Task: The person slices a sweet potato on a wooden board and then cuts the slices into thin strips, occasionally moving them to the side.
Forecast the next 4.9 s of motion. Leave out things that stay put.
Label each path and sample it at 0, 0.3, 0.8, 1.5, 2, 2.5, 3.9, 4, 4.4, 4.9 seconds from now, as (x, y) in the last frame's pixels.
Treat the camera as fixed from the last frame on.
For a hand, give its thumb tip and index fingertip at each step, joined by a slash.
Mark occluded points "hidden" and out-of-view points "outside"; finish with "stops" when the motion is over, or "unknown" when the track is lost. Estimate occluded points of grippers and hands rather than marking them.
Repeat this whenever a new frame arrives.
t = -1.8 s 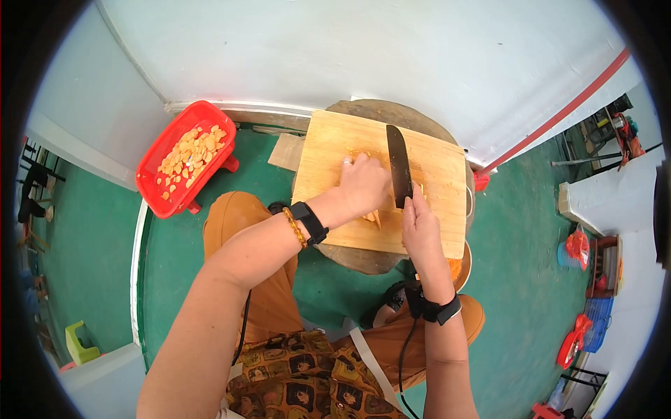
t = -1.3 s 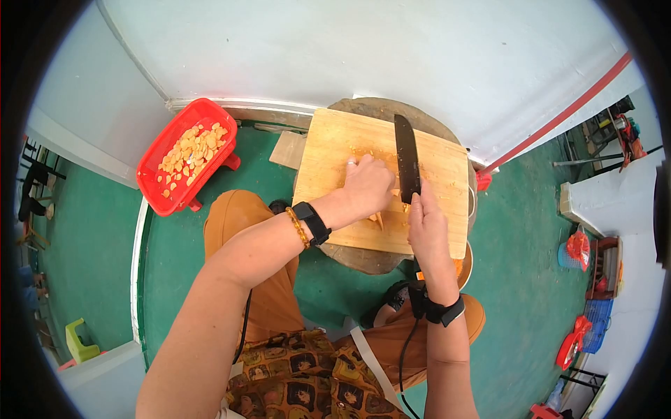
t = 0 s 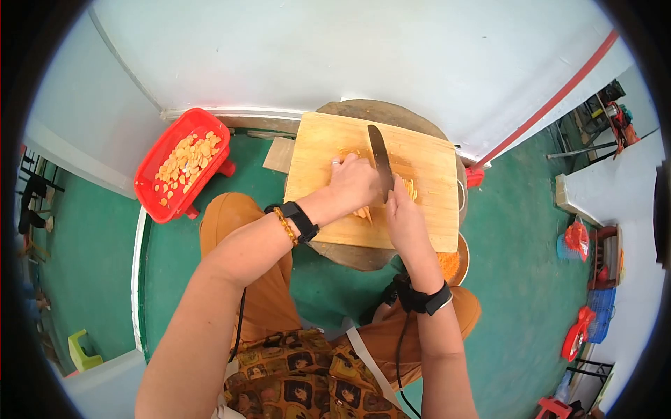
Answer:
sweet potato slices: (363, 212) (362, 209) (356, 199) (356, 196) (357, 204) (361, 210) (361, 210) (361, 211) (360, 210) (351, 194)
left hand: (370, 191)/(370, 189) (366, 188)/(368, 185) (360, 173)/(359, 168) (347, 186)/(349, 168) (375, 180)/(374, 167) (372, 190)/(370, 184) (366, 188)/(365, 186) (365, 188)/(365, 186) (364, 185)/(364, 184) (353, 137)/(348, 137)
right hand: (390, 196)/(397, 175) (401, 196)/(404, 179) (394, 197)/(399, 176) (392, 199)/(396, 182) (405, 195)/(407, 180) (403, 190)/(404, 172) (393, 190)/(397, 172) stops

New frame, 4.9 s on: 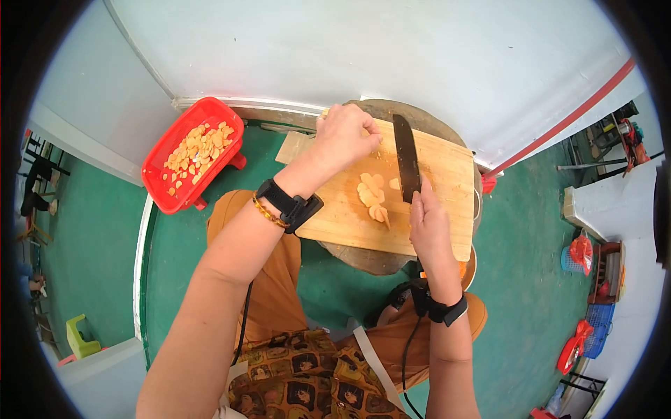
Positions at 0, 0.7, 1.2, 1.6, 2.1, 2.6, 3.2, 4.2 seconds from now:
black kitchen knife: (409, 170) (409, 164) (414, 173) (421, 175) (424, 173) (416, 184) (413, 181) (401, 170)
sweet potato slices: (372, 196) (372, 196) (380, 215) (381, 217) (380, 216) (375, 206) (377, 210) (379, 213)
pile of sweet potato strips: (404, 189) (404, 189) (404, 189) (404, 189) (408, 191) hidden hidden (429, 194)
left hand: (377, 140)/(372, 139) (382, 172)/(382, 171) (390, 192)/(387, 186) (398, 195)/(394, 185) (398, 187)/(396, 183) (378, 182)/(374, 176) (381, 187)/(380, 182) (379, 190)/(379, 189)
right hand: (416, 198)/(420, 181) (417, 190)/(419, 171) (423, 198)/(422, 181) (429, 200)/(431, 179) (431, 203)/(430, 186) (424, 207)/(429, 188) (422, 206)/(426, 187) (408, 195)/(413, 175)

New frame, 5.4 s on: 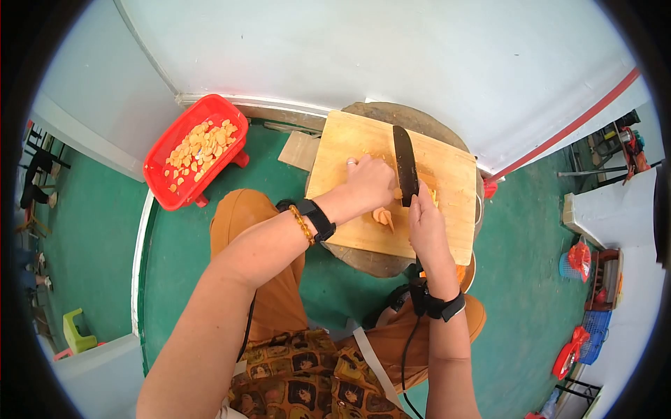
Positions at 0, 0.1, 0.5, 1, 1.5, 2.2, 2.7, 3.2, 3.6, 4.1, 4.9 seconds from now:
black kitchen knife: (407, 175) (406, 175) (417, 178) (409, 174) (415, 175) (412, 183) (407, 183) (417, 178) (413, 187) (410, 187) (415, 185)
right hand: (414, 200)/(420, 181) (412, 202)/(418, 183) (424, 200)/(426, 181) (414, 200)/(421, 181) (422, 199)/(423, 182) (417, 211)/(418, 200) (410, 207)/(415, 217) (419, 203)/(418, 214) (414, 217)/(415, 227) (410, 214)/(413, 221) (417, 213)/(418, 224)

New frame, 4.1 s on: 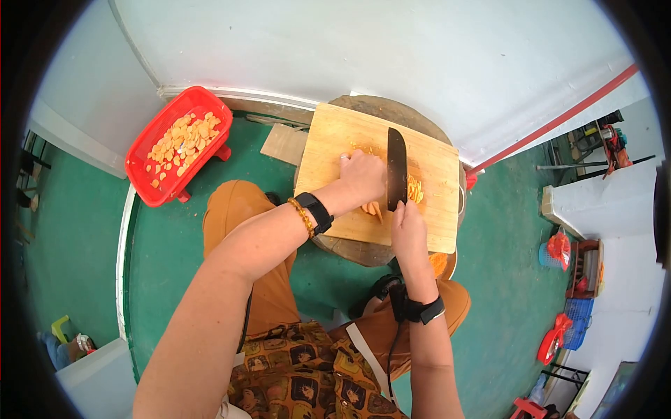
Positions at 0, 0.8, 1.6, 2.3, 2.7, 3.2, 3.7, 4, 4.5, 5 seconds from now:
black kitchen knife: (397, 178) (403, 176) (391, 174) (396, 174) (391, 174) (403, 169) (392, 173) (387, 165) (407, 175) (405, 185)
left hand: (376, 184)/(377, 183) (376, 182)/(377, 182) (375, 182)/(378, 183) (374, 181)/(377, 182) (373, 182)/(376, 184) (377, 182)/(378, 184) (375, 181)/(375, 182) (374, 181)/(375, 182) (383, 176)/(382, 176) (376, 209)/(379, 207)
right hand: (398, 204)/(401, 211) (405, 203)/(406, 214) (395, 197)/(400, 205) (399, 199)/(401, 208) (395, 197)/(399, 204) (402, 192)/(403, 201) (395, 196)/(399, 203) (390, 192)/(396, 198) (408, 198)/(408, 210) (409, 206)/(410, 217)

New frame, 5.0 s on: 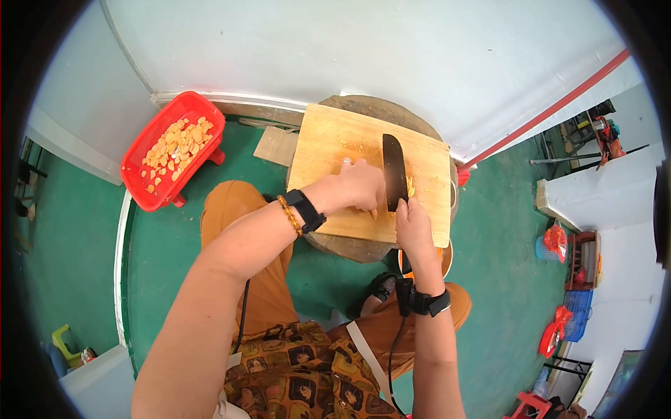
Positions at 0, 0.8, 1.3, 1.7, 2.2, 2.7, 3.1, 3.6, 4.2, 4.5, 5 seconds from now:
right hand: (400, 201)/(401, 212) (397, 211)/(398, 220) (394, 201)/(398, 210) (395, 214)/(398, 222) (398, 204)/(401, 212) (389, 202)/(394, 208) (393, 210)/(396, 217) (390, 199)/(393, 208) (391, 209)/(393, 217) (389, 195)/(392, 204) (390, 206)/(392, 215)

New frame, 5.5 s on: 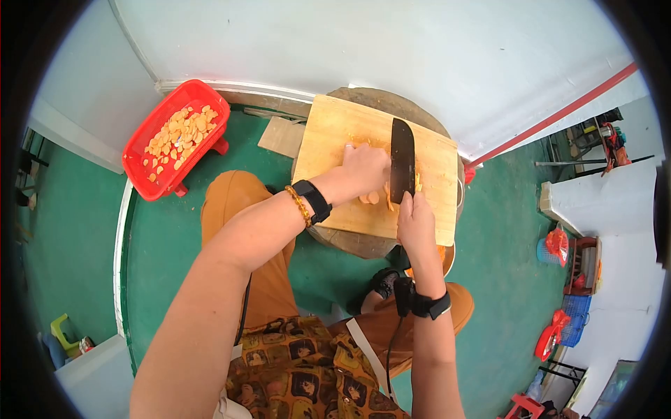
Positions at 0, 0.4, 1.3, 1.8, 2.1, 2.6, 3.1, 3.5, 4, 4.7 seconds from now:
black kitchen knife: (403, 170) (396, 190) (398, 181) (392, 162) (393, 177) (391, 162) (393, 178) (388, 161) (394, 176) (400, 165)
left hand: (382, 174)/(383, 177) (371, 180)/(370, 176) (376, 185)/(374, 180) stops
right hand: (404, 195)/(405, 204) (404, 214)/(407, 222) (404, 208)/(402, 205) (395, 185)/(398, 195) (399, 201)/(402, 210) (393, 186)/(396, 195) (397, 201)/(401, 211) (391, 185)/(396, 195) (399, 200)/(401, 209) (402, 190)/(402, 200)

